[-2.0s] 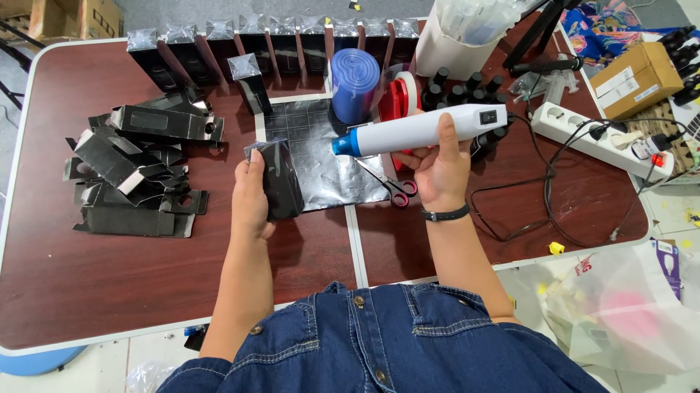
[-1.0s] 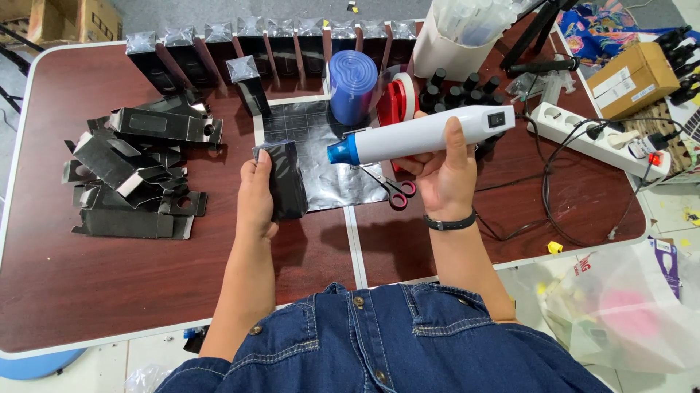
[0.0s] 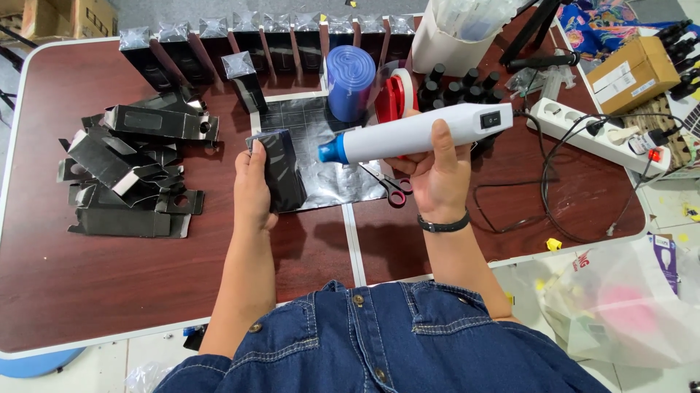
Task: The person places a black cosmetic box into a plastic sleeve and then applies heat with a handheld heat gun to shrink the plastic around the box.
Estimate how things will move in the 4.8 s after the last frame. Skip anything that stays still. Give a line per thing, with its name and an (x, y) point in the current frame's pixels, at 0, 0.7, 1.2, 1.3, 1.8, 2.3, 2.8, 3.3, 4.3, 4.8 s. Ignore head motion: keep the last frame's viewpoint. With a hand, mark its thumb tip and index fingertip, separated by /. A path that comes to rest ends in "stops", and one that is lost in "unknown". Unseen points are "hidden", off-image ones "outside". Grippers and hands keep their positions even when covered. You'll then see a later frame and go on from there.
white heat gun with blue nozzle: (417, 133) (415, 162) (416, 154) (417, 145) (421, 115) (419, 150) (419, 105) (430, 146) (407, 164) (414, 139)
left hand: (256, 143)/(266, 160) (248, 139)/(260, 155) (246, 139)/(261, 156) (249, 138)/(263, 156) (256, 139)/(267, 158) (247, 136)/(260, 152) (263, 142)/(269, 160) (249, 142)/(276, 149) (259, 148)/(259, 160) (268, 148)/(267, 160)
right hand: (443, 123)/(444, 115) (434, 152)/(435, 142) (433, 143)/(440, 134) (437, 133)/(440, 128) (446, 102)/(449, 99) (438, 135)/(441, 130) (448, 91)/(448, 84) (454, 134)/(455, 129) (437, 150)/(431, 150) (437, 126)/(443, 123)

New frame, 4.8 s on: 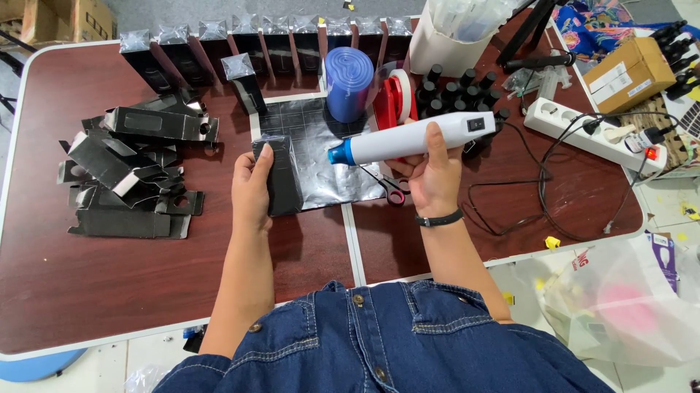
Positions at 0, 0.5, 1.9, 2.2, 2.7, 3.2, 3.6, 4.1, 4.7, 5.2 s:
black cosmetic box in plastic sleeve: (281, 177) (283, 177) (281, 170) (278, 169) (282, 172) (284, 174) (278, 169) (262, 160) (273, 167) (276, 174)
white heat gun with blue nozzle: (412, 139) (409, 120) (405, 152) (408, 162) (423, 129) (422, 110) (419, 120) (405, 161) (427, 139) (418, 122)
left hand: (267, 149)/(267, 161) (271, 150)/(271, 164) (263, 142)/(265, 160) (259, 142)/(260, 160) (262, 145)/(262, 165) (268, 146)/(269, 165) (259, 140)/(260, 160) (239, 133)/(244, 151) (247, 147)/(238, 138) (264, 155)/(256, 135)
right hand: (434, 126)/(440, 123) (436, 107)/(440, 105) (431, 135)/(430, 128) (432, 149)/(428, 141) (441, 119)/(452, 114) (446, 98)/(455, 93) (443, 107)/(450, 100) (418, 150)/(425, 141) (454, 126)/(457, 122) (451, 108)/(449, 104)

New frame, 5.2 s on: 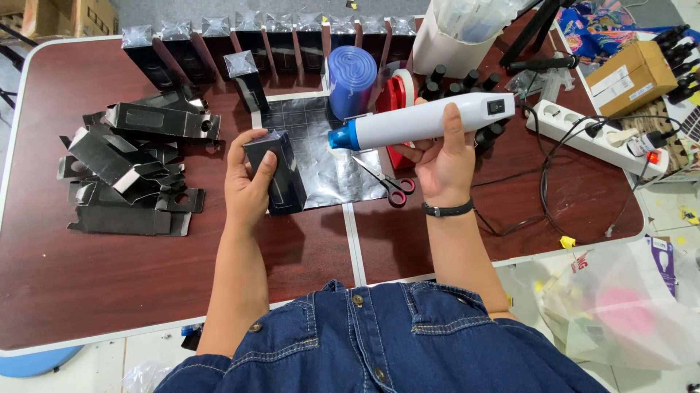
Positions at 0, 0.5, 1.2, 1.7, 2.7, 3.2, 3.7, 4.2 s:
black cosmetic box in plastic sleeve: (279, 172) (280, 175) (273, 166) (268, 158) (280, 167) (261, 161) (273, 152) (285, 158)
white heat gun with blue nozzle: (422, 122) (419, 112) (420, 130) (416, 155) (423, 116) (453, 140) (464, 160) (438, 144)
left hand: (267, 153)/(259, 133) (269, 154)/(264, 137) (255, 140)/(249, 122) (239, 135)/(229, 112) (251, 144)/(264, 127) (224, 135)/(269, 130) (230, 133)/(242, 127) (264, 149)/(255, 125)
right hand: (456, 108)/(454, 105) (446, 98)/(448, 96) (450, 118)/(449, 110) (430, 147)/(437, 137) (441, 108)/(450, 94) (482, 130)/(486, 129) (499, 152)/(494, 151) (470, 136)/(471, 130)

